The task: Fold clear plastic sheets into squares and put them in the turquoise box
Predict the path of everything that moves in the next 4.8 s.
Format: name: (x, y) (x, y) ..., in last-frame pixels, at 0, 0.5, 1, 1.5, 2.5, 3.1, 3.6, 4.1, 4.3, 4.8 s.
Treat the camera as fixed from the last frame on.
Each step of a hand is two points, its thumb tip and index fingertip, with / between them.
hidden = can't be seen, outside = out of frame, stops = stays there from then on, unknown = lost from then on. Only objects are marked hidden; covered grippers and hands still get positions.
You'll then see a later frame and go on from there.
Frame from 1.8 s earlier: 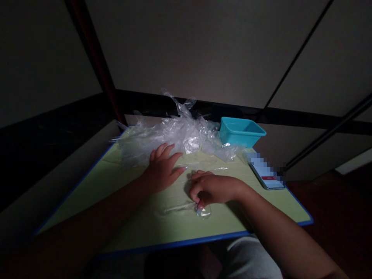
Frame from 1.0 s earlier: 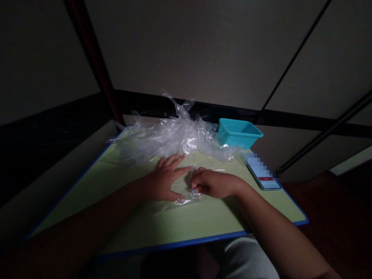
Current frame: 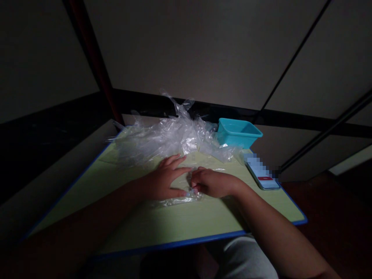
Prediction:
left hand: (185, 195)/(192, 170) (182, 205)/(193, 171) stops
right hand: (197, 190)/(196, 194) (197, 190)/(196, 194) (192, 177)/(192, 181) (202, 178)/(204, 179) (189, 180)/(192, 188) (190, 194)/(194, 194) (188, 190)/(186, 202) (189, 183)/(190, 198) stops

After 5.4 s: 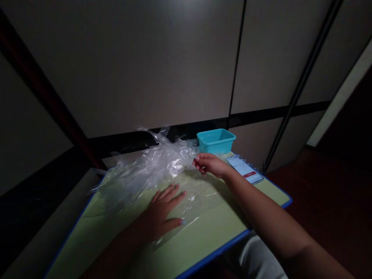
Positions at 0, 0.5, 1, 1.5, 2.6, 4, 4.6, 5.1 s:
clear plastic sheet: (187, 201) (188, 200) (190, 200) (190, 198) (185, 204) (178, 208) stops
left hand: (182, 223)/(186, 194) (181, 224)/(184, 192) (183, 234)/(186, 193) (183, 230)/(186, 195) (178, 217)/(181, 192) (170, 196)/(170, 188) (175, 208)/(182, 190) (176, 212)/(183, 192)
right hand: (196, 159)/(195, 165) (197, 176)/(200, 174) (200, 173)/(202, 170) (200, 173)/(202, 171) (194, 208)/(182, 183) (190, 200)/(182, 179) (202, 249)/(189, 241) (202, 255)/(186, 228)

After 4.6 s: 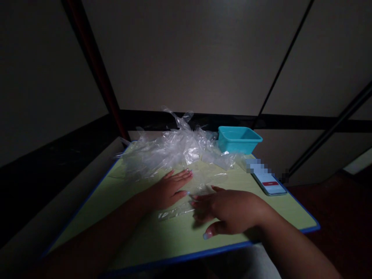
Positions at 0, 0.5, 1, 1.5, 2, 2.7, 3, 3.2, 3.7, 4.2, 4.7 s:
clear plastic sheet: (191, 194) (191, 193) (191, 193) (188, 195) (192, 193) (191, 192) (191, 190) (191, 190) (186, 186) stops
left hand: (185, 192)/(194, 177) (185, 196)/(194, 180) (185, 192)/(194, 179) (183, 170)/(188, 172) (190, 203)/(188, 196) (184, 201)/(183, 202) (184, 197)/(182, 200) (183, 194)/(181, 197) (177, 187)/(173, 190) (175, 186)/(171, 189) (177, 181)/(175, 184)
right hand: (208, 239)/(195, 227) (206, 244)/(194, 214) (207, 243)/(196, 219) unknown

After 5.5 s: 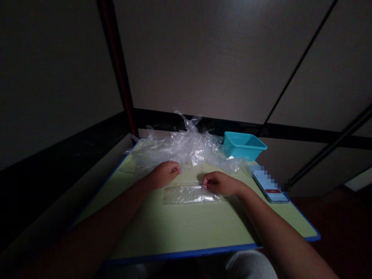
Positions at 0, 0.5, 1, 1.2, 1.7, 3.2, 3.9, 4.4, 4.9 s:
clear plastic sheet: (193, 194) (192, 193) (192, 191) (192, 191) (192, 191) (194, 191) (198, 189) stops
left hand: (181, 172)/(180, 175) (186, 178)/(183, 181) (185, 179)/(183, 182) (185, 180)/(183, 182) (185, 181)/(184, 183) (194, 182)/(196, 181) (196, 192)/(199, 182) (196, 197)/(199, 183) (196, 199)/(199, 182)
right hand: (206, 188)/(205, 190) (205, 186)/(203, 189) (203, 185)/(203, 187) (203, 185)/(202, 186) stops

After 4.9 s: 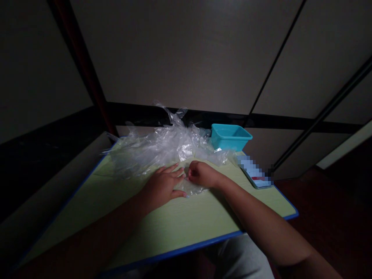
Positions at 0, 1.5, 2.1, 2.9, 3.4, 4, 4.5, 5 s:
left hand: (185, 196)/(187, 178) (185, 195)/(183, 178) (184, 194)/(182, 176) (185, 194)/(183, 176) (182, 191)/(180, 174) (184, 193)/(182, 177) (185, 194)/(182, 180) (184, 195)/(182, 175)
right hand: (191, 179)/(191, 179) (209, 171)/(215, 171) (216, 186)/(208, 180) (216, 188)/(214, 186) (221, 188)/(219, 184) (193, 169)/(193, 182) (187, 168)/(190, 188) (196, 166)/(199, 186)

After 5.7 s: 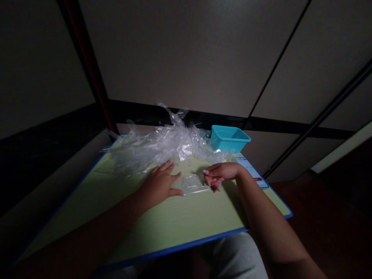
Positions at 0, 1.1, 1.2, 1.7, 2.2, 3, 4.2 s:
right hand: (204, 173)/(209, 185) (199, 181)/(201, 190) (203, 178)/(206, 187) (213, 170)/(219, 181) (206, 182)/(207, 189) (198, 177)/(198, 185) (209, 159)/(211, 168)

